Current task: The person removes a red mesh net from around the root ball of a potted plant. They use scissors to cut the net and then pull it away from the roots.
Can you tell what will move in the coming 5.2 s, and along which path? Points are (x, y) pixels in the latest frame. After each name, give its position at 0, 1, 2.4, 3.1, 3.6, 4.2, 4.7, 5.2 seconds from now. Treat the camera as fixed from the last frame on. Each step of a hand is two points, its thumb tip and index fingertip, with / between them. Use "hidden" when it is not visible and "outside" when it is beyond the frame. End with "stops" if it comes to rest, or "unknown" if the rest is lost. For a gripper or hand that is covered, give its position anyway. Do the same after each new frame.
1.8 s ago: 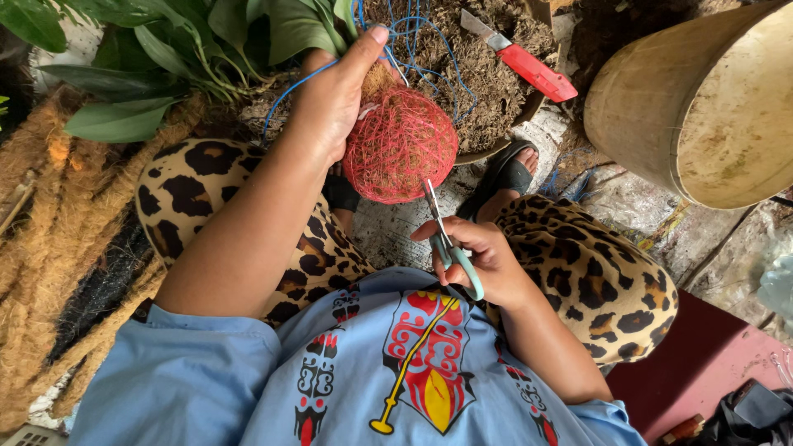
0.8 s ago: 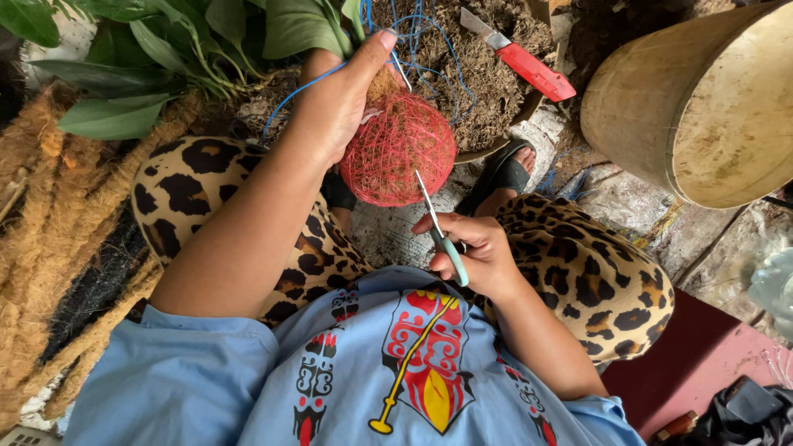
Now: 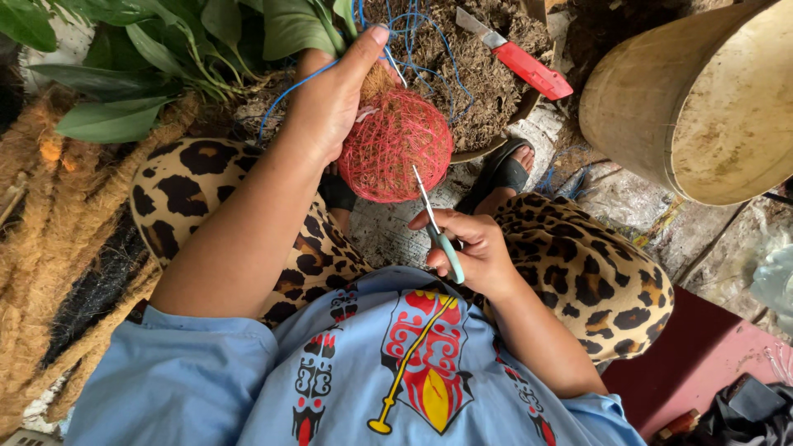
leafy plant with fibrous root ball: (379, 99) (460, 113) (424, 116) (442, 130) (441, 134) (432, 134) (437, 151) (430, 139)
red mesh net: (395, 146) (507, 133) (424, 113) (442, 130) (441, 134) (432, 133) (441, 151) (430, 139)
scissors with mint-green handles: (439, 235) (528, 209) (542, 209) (495, 241) (495, 243) (486, 242) (493, 233) (485, 242)
left hand: (377, 34)/(384, 58) (400, 77)/(443, 74) (435, 179)/(390, 70) (447, 200)/(404, 81) (447, 205)/(409, 85) (437, 201)/(395, 83) (432, 207)/(412, 98) (432, 202)/(397, 89)
right hand: (423, 261)/(415, 227) (502, 205)/(534, 116) (504, 236)/(513, 191) (469, 268)/(470, 230) (471, 273)/(469, 233) (460, 269)/(466, 237) (469, 266)/(466, 232) (461, 273)/(463, 238)

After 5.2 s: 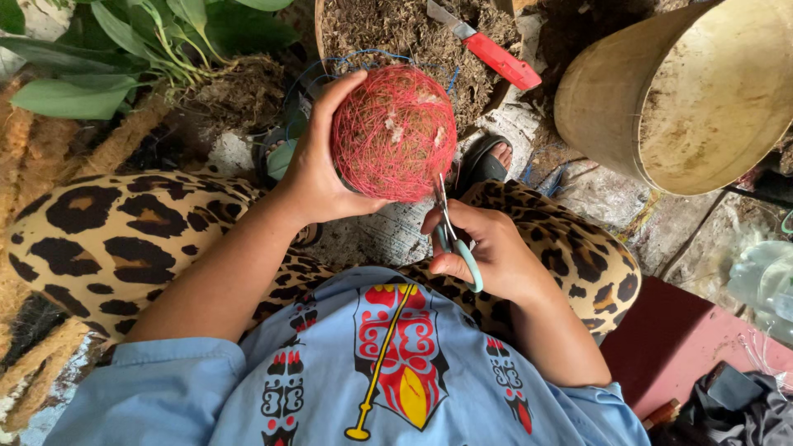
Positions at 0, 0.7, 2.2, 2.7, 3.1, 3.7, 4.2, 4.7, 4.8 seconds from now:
leafy plant with fibrous root ball: (393, 134) (397, 149) (388, 148) (391, 151) (394, 159) (394, 159) (395, 164) (398, 148) (401, 147)
red mesh net: (393, 134) (401, 150) (398, 158) (400, 163) (405, 168) (404, 168) (406, 171) stops
scissors with mint-green handles: (451, 238) (453, 230) (457, 239) (462, 244) (463, 245) (463, 245) (460, 230) (468, 242) (467, 242)
left hand: (398, 198)/(355, 81) (394, 205)/(372, 96) (399, 201)/(382, 126) (400, 202)/(386, 137) (397, 201)/(392, 149) (395, 202)/(394, 149) (397, 203)/(396, 150) (396, 201)/(404, 163) (395, 199)/(407, 169)
right hand: (427, 269)/(430, 235) (422, 257)/(433, 233) (440, 274)/(435, 241) (449, 289)/(443, 250) (449, 288)/(442, 251) (451, 288)/(443, 252) (433, 268)/(444, 238) (451, 287)/(448, 243) (448, 286)/(448, 243)

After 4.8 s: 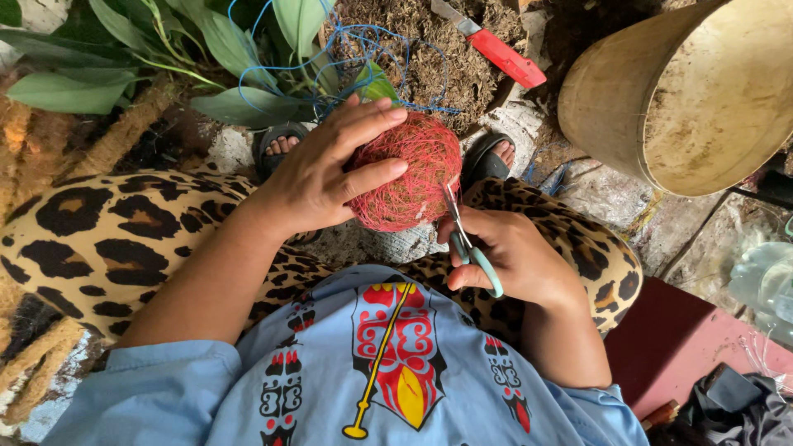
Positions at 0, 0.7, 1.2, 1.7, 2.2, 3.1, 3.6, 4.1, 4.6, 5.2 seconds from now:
leafy plant with fibrous root ball: (396, 146) (401, 162) (389, 147) (417, 142) (392, 122) (369, 110) (368, 110) (372, 112) (362, 105) (359, 107)
red mesh net: (408, 173) (413, 175) (407, 161) (431, 178) (400, 162) (383, 149) (382, 148) (385, 153) (375, 144) (374, 147)
scissors with mint-green handles: (465, 242) (466, 237) (505, 232) (491, 188) (469, 190) (431, 240) stops
left hand: (392, 198)/(402, 168) (381, 179)/(417, 180) (386, 174)/(403, 172) (394, 161)/(409, 147) (367, 173)/(378, 117) (356, 163)/(355, 107) (360, 167)/(352, 104) (369, 180)/(355, 102) (361, 173)/(343, 92) (366, 182)/(342, 89)
right hand: (446, 287)/(445, 242) (443, 275)/(447, 238) (481, 268)/(477, 224) (466, 206)/(460, 136) (436, 209)/(447, 135) (406, 279)/(417, 239) (406, 278)/(415, 239) (404, 271)/(413, 239) (405, 267)/(413, 236) (408, 276)/(412, 242)

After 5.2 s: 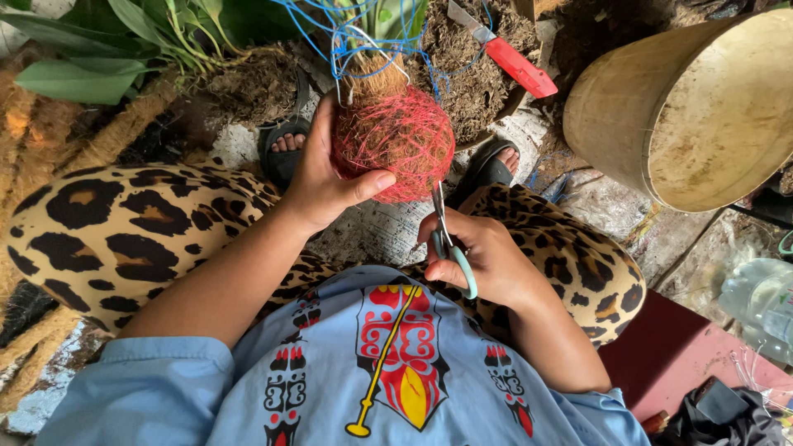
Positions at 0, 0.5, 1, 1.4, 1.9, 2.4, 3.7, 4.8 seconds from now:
leafy plant with fibrous root ball: (384, 104) (388, 105) (392, 109) (400, 118) (404, 122) (413, 135) stops
red mesh net: (395, 145) (396, 146) (400, 152) (402, 160) (404, 163) (408, 175) (402, 174) (398, 170)
scissors with mint-green handles: (446, 242) (446, 237) (448, 231) (452, 230) (456, 231) (458, 224) (454, 225) (461, 220)
left hand: (387, 180)/(366, 84) (391, 183)/(368, 85) (397, 190)/(377, 93) (401, 200)/(383, 93) (403, 206)/(385, 94) (403, 215)/(396, 106) (397, 217)/(392, 106) (392, 212)/(391, 100)
right hand: (422, 277)/(425, 243) (422, 271)/(425, 239) (419, 261)/(428, 232) (434, 263)/(430, 237) (448, 262)/(431, 244) (451, 250)/(437, 241) (449, 244)/(435, 243) (455, 238)/(441, 234)

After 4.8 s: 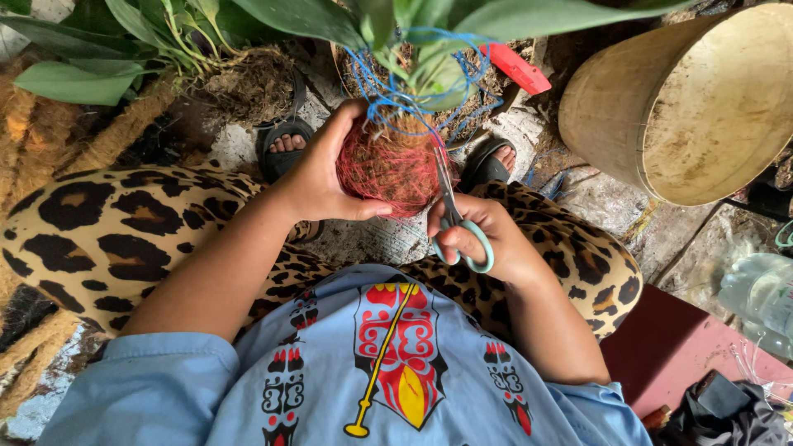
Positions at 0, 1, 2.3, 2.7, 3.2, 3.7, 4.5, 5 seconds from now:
leafy plant with fibrous root ball: (399, 136) (389, 101) (414, 124) (406, 132) (412, 134) (408, 142) (401, 131) (385, 131)
red mesh net: (390, 171) (401, 140) (416, 173) (399, 177) (405, 178) (411, 189) (409, 168) (422, 140)
scissors with mint-green handles: (454, 218) (477, 92) (463, 94) stops
left hand: (385, 212)/(381, 102) (363, 172)/(364, 78) (375, 200)/(394, 108) (380, 202)/(394, 111) (374, 201)/(395, 116) (344, 191)/(390, 122) (355, 192)/(370, 102) (370, 177)/(378, 105)
right hand: (447, 236)/(435, 233) (468, 118)/(491, 92) (503, 124)/(510, 122) (442, 159)/(445, 152) (472, 151)/(479, 148) (583, 149)/(540, 164) (461, 156)/(471, 118) (472, 137)/(478, 143)

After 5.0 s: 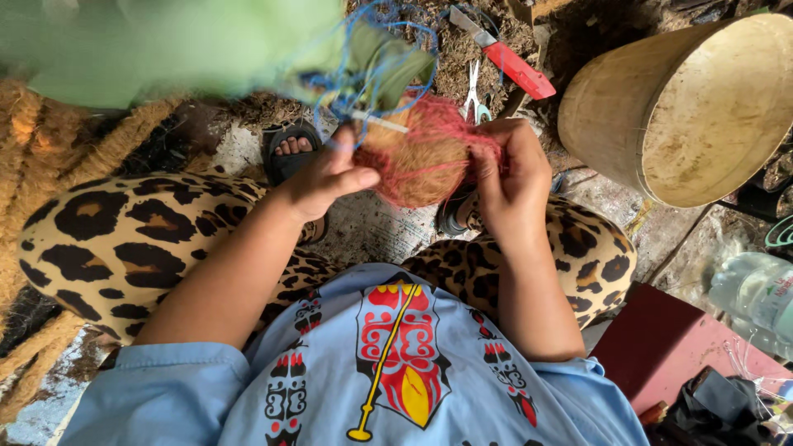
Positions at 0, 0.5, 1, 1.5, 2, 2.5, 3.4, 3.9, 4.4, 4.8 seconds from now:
leafy plant with fibrous root ball: (390, 136) (363, 139) (361, 143) (377, 156) (383, 160) (364, 108) (356, 90) (364, 90) (328, 77) (327, 77)
red mesh net: (428, 146) (416, 151) (419, 171) (405, 187) (412, 196) (427, 85) (383, 81) (383, 87) (346, 85) (341, 79)
left hand: (375, 181)/(384, 110) (371, 169)/(369, 132) (391, 194)/(394, 153) (387, 190)/(390, 159) (379, 172)/(397, 146) (387, 124)/(389, 107) (301, 82)/(360, 74) (297, 90)/(365, 77) (250, 87)/(319, 56) (248, 78)/(309, 48)
right hand: (477, 144)/(483, 149) (481, 150)/(485, 159) (447, 191)/(448, 146) (450, 140)/(451, 143) (455, 145)/(456, 145) (376, 180)/(389, 150) (394, 184)/(418, 137) (421, 159)/(414, 160) (413, 207)/(419, 209) (479, 173)/(477, 174)

